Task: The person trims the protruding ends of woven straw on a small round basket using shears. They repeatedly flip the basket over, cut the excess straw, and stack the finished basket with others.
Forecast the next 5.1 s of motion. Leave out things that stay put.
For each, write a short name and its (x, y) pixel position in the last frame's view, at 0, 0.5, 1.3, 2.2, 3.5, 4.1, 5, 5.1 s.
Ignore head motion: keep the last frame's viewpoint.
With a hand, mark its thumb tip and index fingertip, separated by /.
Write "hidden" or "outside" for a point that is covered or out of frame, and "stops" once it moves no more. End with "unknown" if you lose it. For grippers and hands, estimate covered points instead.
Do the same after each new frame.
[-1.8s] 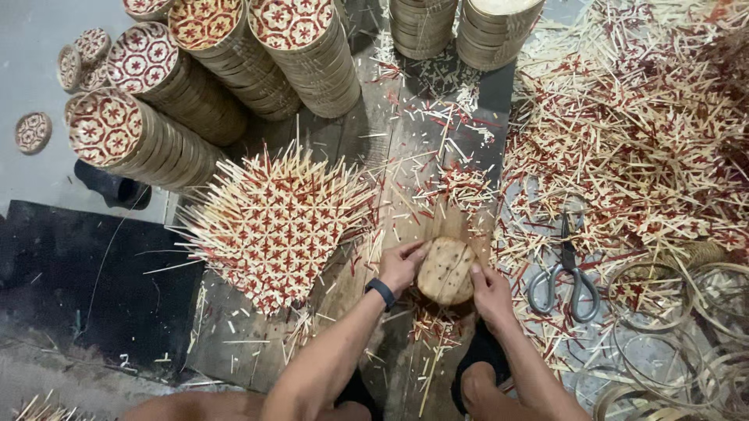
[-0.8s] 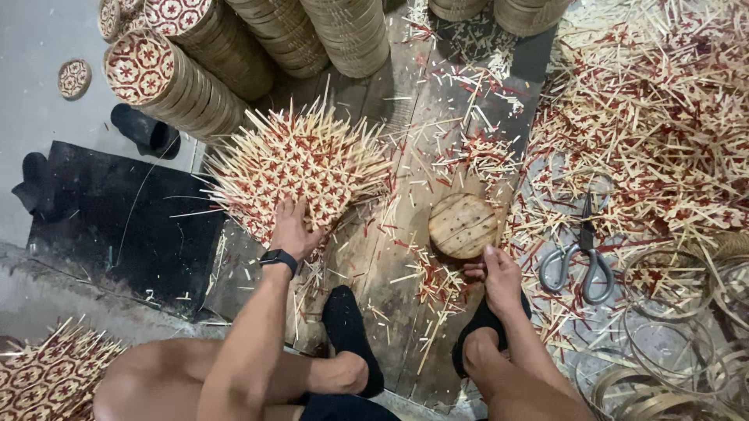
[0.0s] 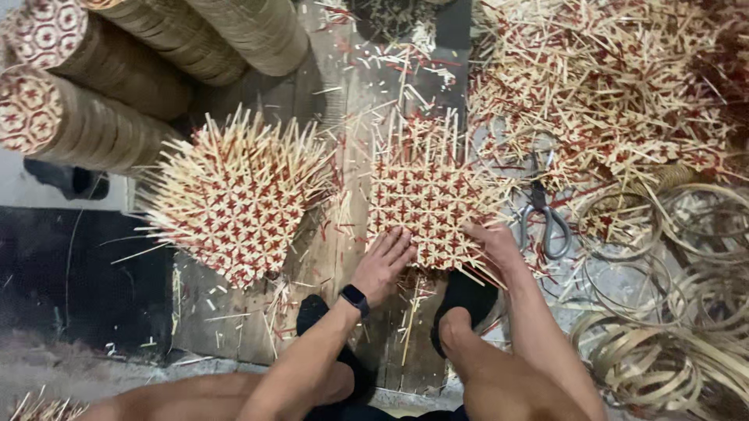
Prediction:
red and cream woven straw basket piece: (427, 208) (417, 209) (420, 195) (444, 170) (409, 189) stops
thin bamboo hoop: hidden hidden hidden hidden (398, 257) (400, 230) (384, 212) (381, 210)
left hand: (391, 276)/(415, 246) (379, 218)/(369, 205) (395, 247)/(412, 210) (458, 209)/(465, 168) (354, 158)/(366, 232) (349, 161)/(357, 177) (322, 140)/(333, 163) (321, 139)/(331, 163)
right hand: (466, 222)/(463, 217) (458, 221)/(458, 221) (455, 221)/(452, 218) (610, 222)/(613, 215) (383, 243)/(387, 238) (459, 173)/(439, 202) (459, 190)/(438, 224) (454, 193)/(438, 228)

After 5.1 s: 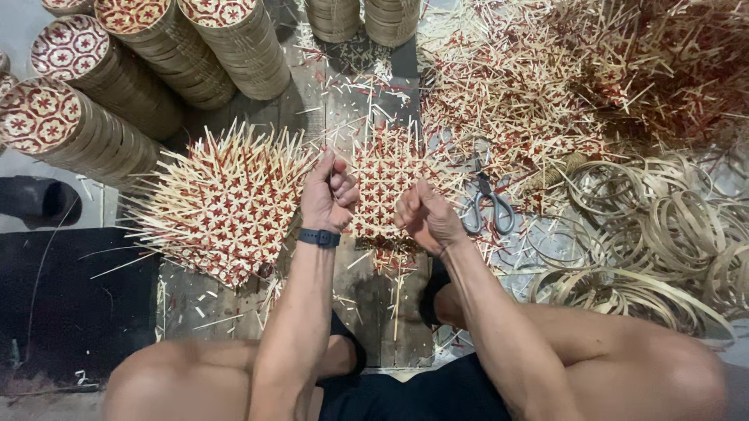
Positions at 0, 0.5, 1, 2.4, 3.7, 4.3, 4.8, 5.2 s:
thin bamboo hoop: (377, 199) (396, 208) (390, 201) (389, 204) stops
left hand: (328, 152)/(337, 169) (361, 166)/(361, 179) (345, 166)/(354, 179) (361, 202)/(355, 206) (360, 206)/(354, 202) (367, 188)/(364, 186) (387, 177)/(389, 176) (387, 177)/(384, 178)
right hand: (428, 180)/(419, 207) (426, 162)/(425, 187) (422, 181)/(420, 186) (420, 194)/(422, 191) (417, 198)/(421, 195) (419, 204)/(421, 212) (385, 236)/(386, 251) (412, 190)/(417, 196)

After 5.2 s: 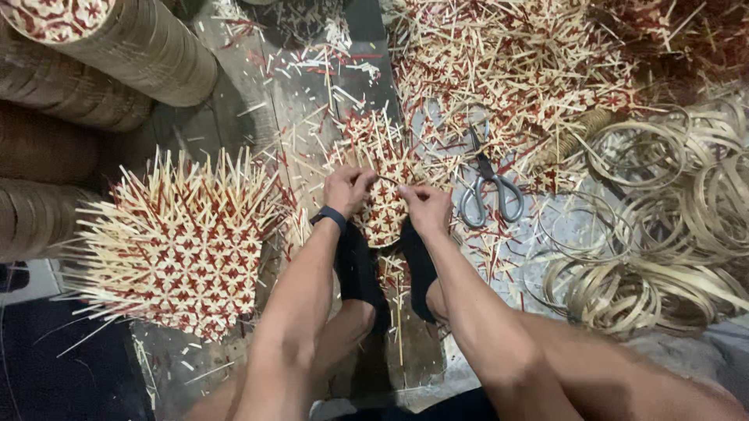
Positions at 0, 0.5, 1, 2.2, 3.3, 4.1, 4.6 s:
round wooden mold block: hidden hidden hidden (395, 185) (371, 221) (382, 200) (384, 202)
red and cream woven straw basket piece: (382, 205) (375, 204) (376, 203) (396, 172) (379, 213) (387, 200) (387, 202)
thin bamboo hoop: (382, 210) (375, 211) (376, 209) (395, 181) (373, 219) (383, 200) (384, 202)
grey-handled metal shears: (487, 178) (487, 178) (487, 178) (487, 178) (478, 224) (457, 214) (445, 202)
left hand: (370, 172)/(367, 172) (369, 174)/(361, 178) (357, 178)/(341, 168) (372, 200)/(371, 187) (392, 237)/(362, 207) (387, 226)/(393, 196) (400, 221)/(396, 199)
right hand: (402, 186)/(409, 189) (391, 163)/(397, 154) (364, 168)/(367, 175) (563, 168)/(568, 171) (494, 227)/(505, 227) (463, 234)/(473, 216) (453, 216)/(470, 201)

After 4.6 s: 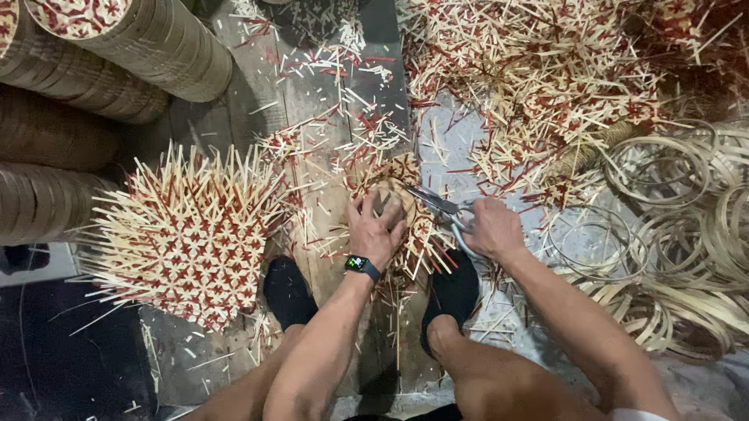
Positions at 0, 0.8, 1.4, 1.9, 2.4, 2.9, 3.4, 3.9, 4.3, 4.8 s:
round wooden mold block: (387, 207) (390, 213) (385, 216) (386, 220) (383, 221) (385, 223) (388, 222) (390, 223) stops
red and cream woven straw basket piece: (390, 207) (390, 210) (385, 212) (386, 216) (383, 217) (385, 219) (388, 220) (390, 221) (391, 223) (392, 228)
thin bamboo hoop: (387, 207) (390, 213) (385, 216) (386, 219) (383, 221) (385, 223) (388, 222) (390, 223) stops
left hand: (402, 227)/(399, 204) (406, 232)/(396, 210) (404, 229)/(384, 200) (404, 232)/(393, 206) (396, 239)/(390, 214) (402, 236)/(373, 205) (406, 239)/(384, 206) (408, 240)/(399, 209) (398, 250)/(405, 222) (393, 255)/(408, 233)
right hand: (458, 225)/(476, 211) (471, 209)/(484, 197) (461, 216)/(484, 198) (464, 219)/(493, 204) (466, 214)/(470, 196) (469, 197)/(474, 195) (475, 219)/(480, 205) (471, 211)/(477, 204) (476, 214)/(484, 210) (474, 208)/(479, 198)

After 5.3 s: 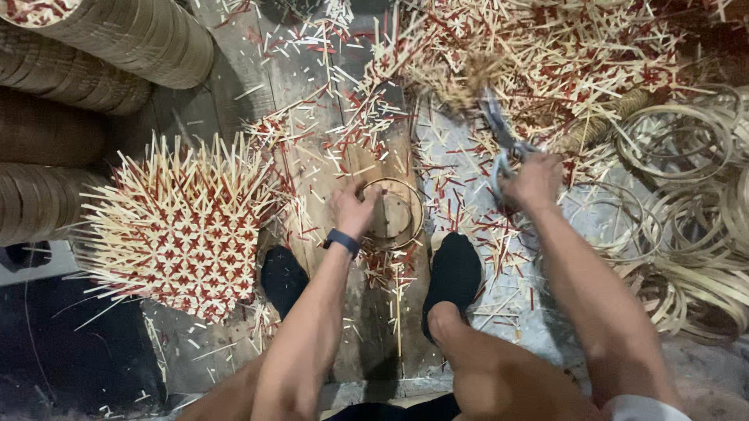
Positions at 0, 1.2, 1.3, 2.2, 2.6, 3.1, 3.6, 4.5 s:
round wooden mold block: (391, 214) (396, 219) (396, 218) (399, 213) (413, 220) (408, 214) (406, 213) (405, 201)
red and cream woven straw basket piece: (391, 214) (396, 218) (396, 216) (391, 203) (407, 208) (398, 205) (400, 202) (331, 204)
thin bamboo hoop: (391, 214) (396, 218) (396, 216) (394, 206) (407, 208) (399, 208) (400, 206) (331, 204)
left hand: (376, 190)/(362, 182) (367, 214)/(358, 212) (365, 209)/(358, 212) (375, 227)/(369, 206) (395, 236)/(387, 209) (391, 225)/(379, 198) (382, 196)/(381, 183) (278, 182)/(302, 179)
right hand: (500, 178)/(541, 156) (426, 214)/(430, 217) (426, 211)/(428, 215) (410, 216)/(428, 190) (418, 205)/(416, 206) (404, 230)/(426, 195) (393, 232)/(417, 201) (414, 220)/(415, 193)

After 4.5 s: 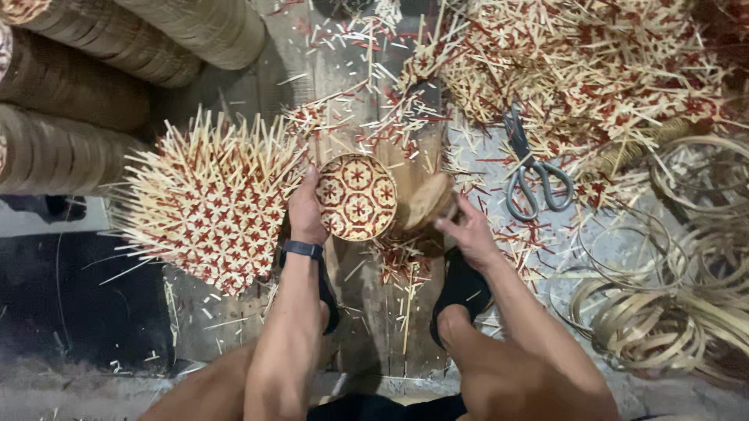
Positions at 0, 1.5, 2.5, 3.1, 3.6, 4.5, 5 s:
red and cream woven straw basket piece: (356, 198) (405, 213) (345, 83) outside outside outside outside
thin bamboo hoop: (356, 198) (405, 213) (345, 83) outside outside outside outside
left hand: (308, 169)/(331, 170) (372, 213)/(368, 211) (318, 138)/(335, 118) outside outside outside outside
right hand: (435, 223)/(439, 198) (440, 217)/(444, 212) (443, 251)/(446, 246) (449, 260)/(451, 252) (453, 259)/(452, 252) (450, 251)/(452, 246) (448, 247)/(452, 242)

